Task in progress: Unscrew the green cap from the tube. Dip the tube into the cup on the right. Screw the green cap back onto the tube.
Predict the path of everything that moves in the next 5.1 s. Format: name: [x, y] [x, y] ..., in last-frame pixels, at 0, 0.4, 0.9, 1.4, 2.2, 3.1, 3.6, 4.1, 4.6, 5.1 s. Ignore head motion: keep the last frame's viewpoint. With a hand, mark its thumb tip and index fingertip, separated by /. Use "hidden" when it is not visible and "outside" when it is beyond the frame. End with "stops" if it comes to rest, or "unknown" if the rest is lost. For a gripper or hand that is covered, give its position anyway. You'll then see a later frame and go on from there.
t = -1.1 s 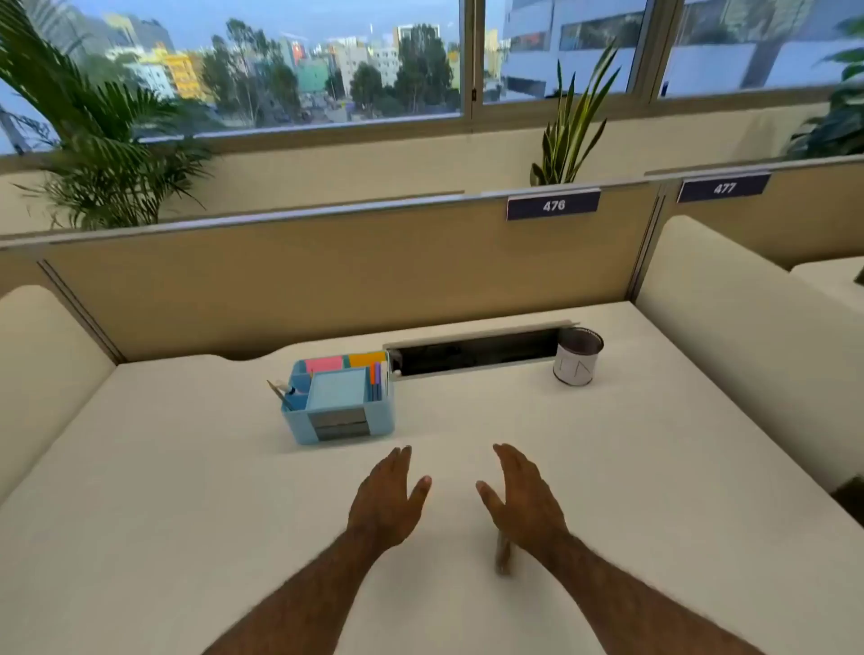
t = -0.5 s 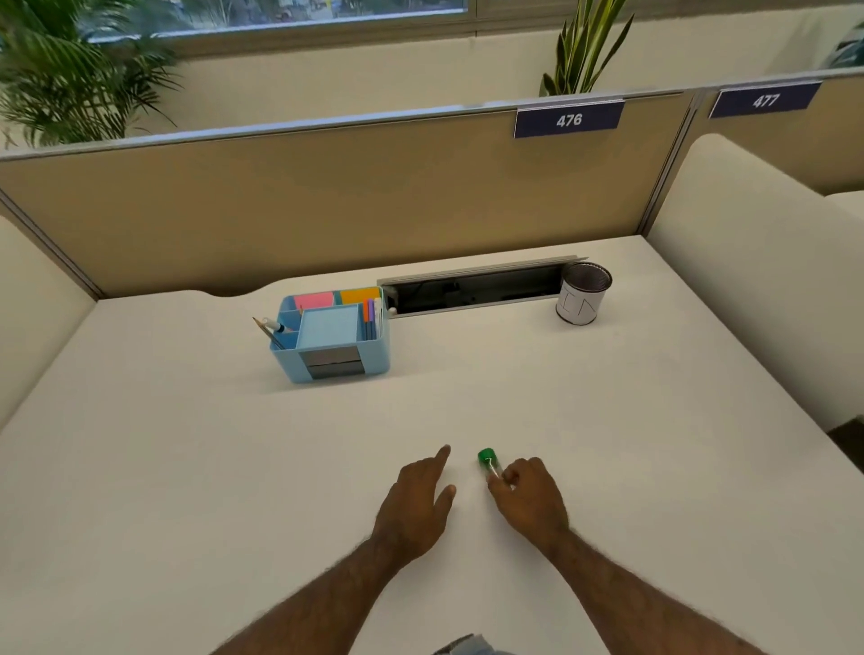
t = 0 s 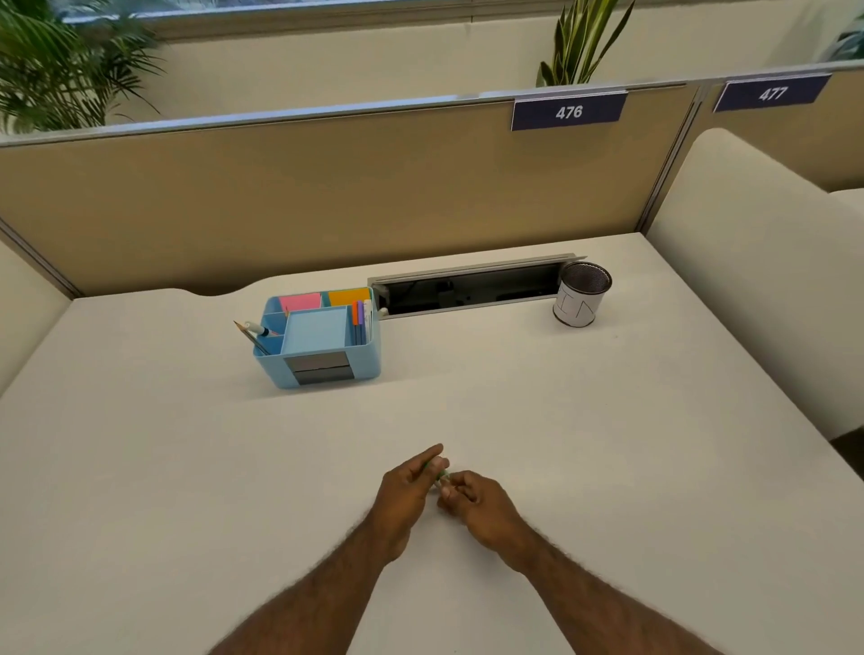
small clear tube: [444, 479] [437, 464] [438, 457] [435, 458] [525, 349] [596, 278] [601, 272] [539, 299] [448, 437] [436, 464]
green screw cap: hidden hidden hidden hidden [403, 428] [404, 416] [405, 416] [411, 424] [411, 445] [415, 454]
left hand: [443, 465]/[447, 450] [427, 451]/[432, 440] [431, 442]/[433, 430] [427, 441]/[429, 431] [402, 414]/[406, 419] [403, 401]/[406, 404] [404, 402]/[406, 405] [407, 409]/[409, 411] [406, 431]/[408, 427] [409, 444]/[411, 437]
right hand: [441, 486]/[438, 489] [434, 470]/[428, 478] [433, 461]/[427, 467] [433, 463]/[426, 470] [522, 369]/[524, 351] [598, 283]/[607, 275] [602, 276]/[617, 274] [541, 312]/[538, 306] [456, 447]/[453, 439] [434, 469]/[431, 457]

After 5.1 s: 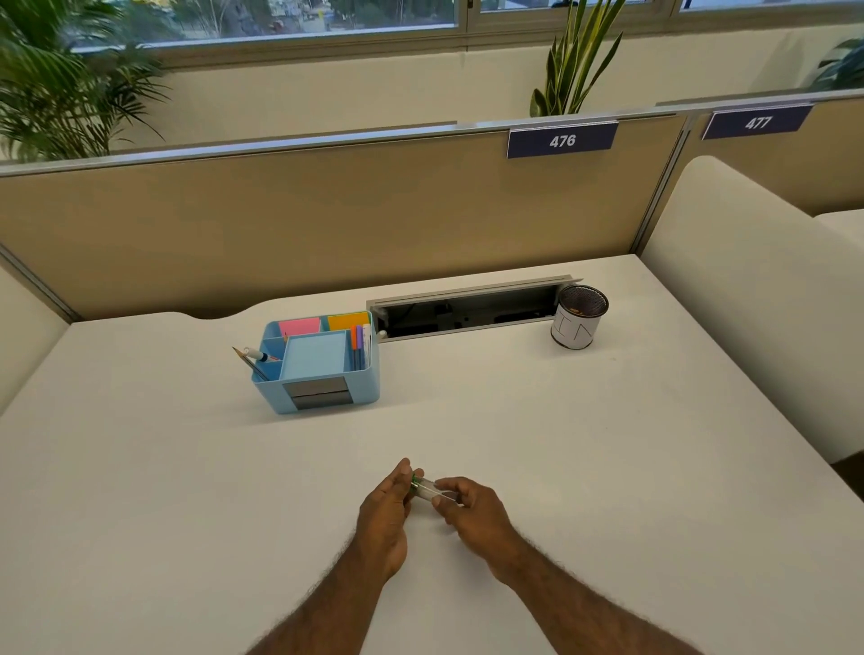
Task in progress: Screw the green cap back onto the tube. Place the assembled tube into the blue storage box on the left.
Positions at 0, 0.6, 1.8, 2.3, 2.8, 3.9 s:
small clear tube: [436, 493] [437, 496] [428, 488] [430, 473] [411, 468] [320, 354]
green screw cap: [414, 482] [414, 484] [412, 472] [414, 461] [400, 452] [301, 356]
left hand: [408, 472]/[410, 464] [410, 475]/[413, 470] [403, 471]/[417, 458] [409, 459]/[420, 453] [400, 453]/[402, 444] [325, 395]/[291, 366]
right hand: [434, 498]/[431, 486] [433, 500]/[431, 484] [440, 481]/[425, 491] [432, 470]/[426, 468] [411, 465]/[411, 481] [316, 358]/[321, 347]

